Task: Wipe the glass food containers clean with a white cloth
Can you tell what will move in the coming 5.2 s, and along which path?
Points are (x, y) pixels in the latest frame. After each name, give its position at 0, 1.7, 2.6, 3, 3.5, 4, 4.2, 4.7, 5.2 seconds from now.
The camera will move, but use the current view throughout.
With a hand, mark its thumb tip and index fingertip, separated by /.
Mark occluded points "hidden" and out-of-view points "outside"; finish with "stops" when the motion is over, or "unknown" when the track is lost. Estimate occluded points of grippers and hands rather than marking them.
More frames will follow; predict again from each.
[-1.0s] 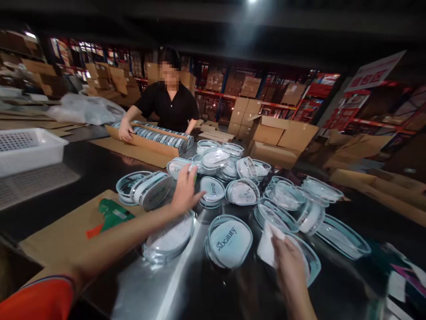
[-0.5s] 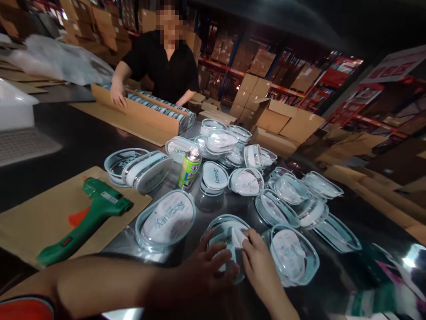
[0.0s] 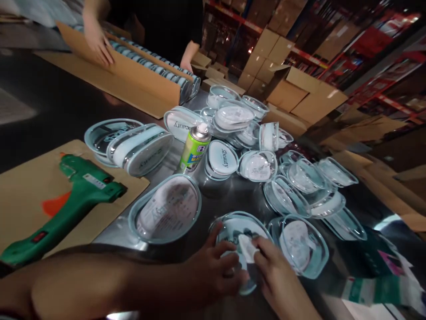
clear oval container with light blue rim and 'beauty' logo: hidden (238, 256) (240, 266) (234, 272) (237, 271) (237, 273) (232, 274) (240, 279) (231, 273)
white cloth: (248, 248) hidden (246, 256) (239, 246) (245, 262) (237, 269) (240, 250) (246, 281) (241, 250)

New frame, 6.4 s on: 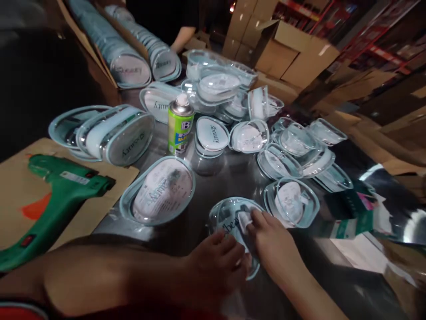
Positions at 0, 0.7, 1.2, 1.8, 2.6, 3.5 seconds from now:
clear oval container with light blue rim and 'beauty' logo: (236, 233) (242, 242) (251, 237) (258, 255) (258, 267) (252, 265)
white cloth: (244, 220) (295, 213) (296, 194) (290, 204) (292, 210) (286, 208)
left hand: (244, 275)/(248, 263) (238, 206)/(234, 206) (255, 207)/(244, 199) (264, 249)/(258, 207) (228, 306)/(247, 205) (236, 288)/(233, 197)
right hand: (258, 231)/(251, 239) (290, 215)/(280, 214) (293, 201)/(283, 198) (290, 209)/(280, 209) (289, 215)/(285, 217) (284, 214)/(279, 214)

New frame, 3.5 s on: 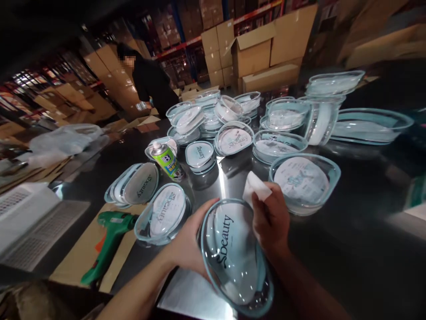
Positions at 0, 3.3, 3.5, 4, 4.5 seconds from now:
clear oval container with light blue rim and 'beauty' logo: (234, 255) (227, 241) (225, 240) stops
white cloth: (255, 188) (256, 192) (234, 223) (228, 228) (223, 216)
left hand: (223, 282)/(215, 197) (231, 256)/(217, 193) (219, 266)/(208, 192) (220, 264)/(212, 194) (216, 266)/(210, 195)
right hand: (254, 194)/(251, 197) (262, 203)/(248, 195) (248, 231)/(238, 235) (233, 232)/(229, 243) (229, 233)/(223, 242)

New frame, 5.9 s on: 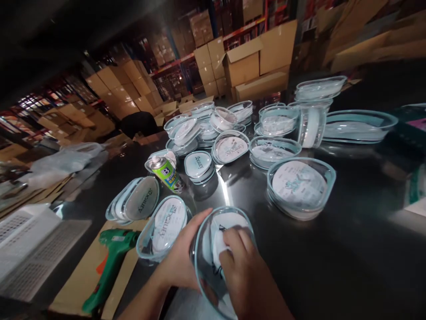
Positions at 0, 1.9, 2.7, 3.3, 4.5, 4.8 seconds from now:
white cloth: (220, 244) (225, 234) (224, 235) (218, 250) (223, 263) (225, 259)
left hand: (221, 288)/(209, 209) (219, 283)/(211, 215) (219, 282)/(210, 214) (222, 282)/(210, 213) (222, 275)/(212, 214) (223, 280)/(212, 214)
right hand: (224, 262)/(222, 273) (225, 255)/(223, 270) (231, 252)/(223, 263) (229, 250)/(219, 257) (229, 259)/(226, 270) (232, 255)/(227, 270)

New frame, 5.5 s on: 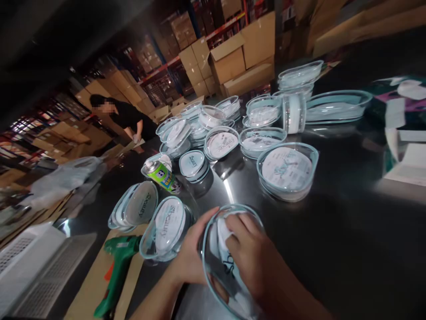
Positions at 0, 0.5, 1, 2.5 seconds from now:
clear oval container with light blue rim and 'beauty' logo: (233, 259) (234, 255) (214, 237) (189, 211)
white cloth: (225, 231) (226, 232) (271, 192) (268, 215)
left hand: (227, 272)/(213, 209) (221, 265)/(208, 209) (206, 249)/(191, 197) (196, 239)/(156, 198)
right hand: (235, 249)/(235, 264) (233, 254)/(232, 266) (273, 205)/(262, 206) (264, 204)/(265, 204)

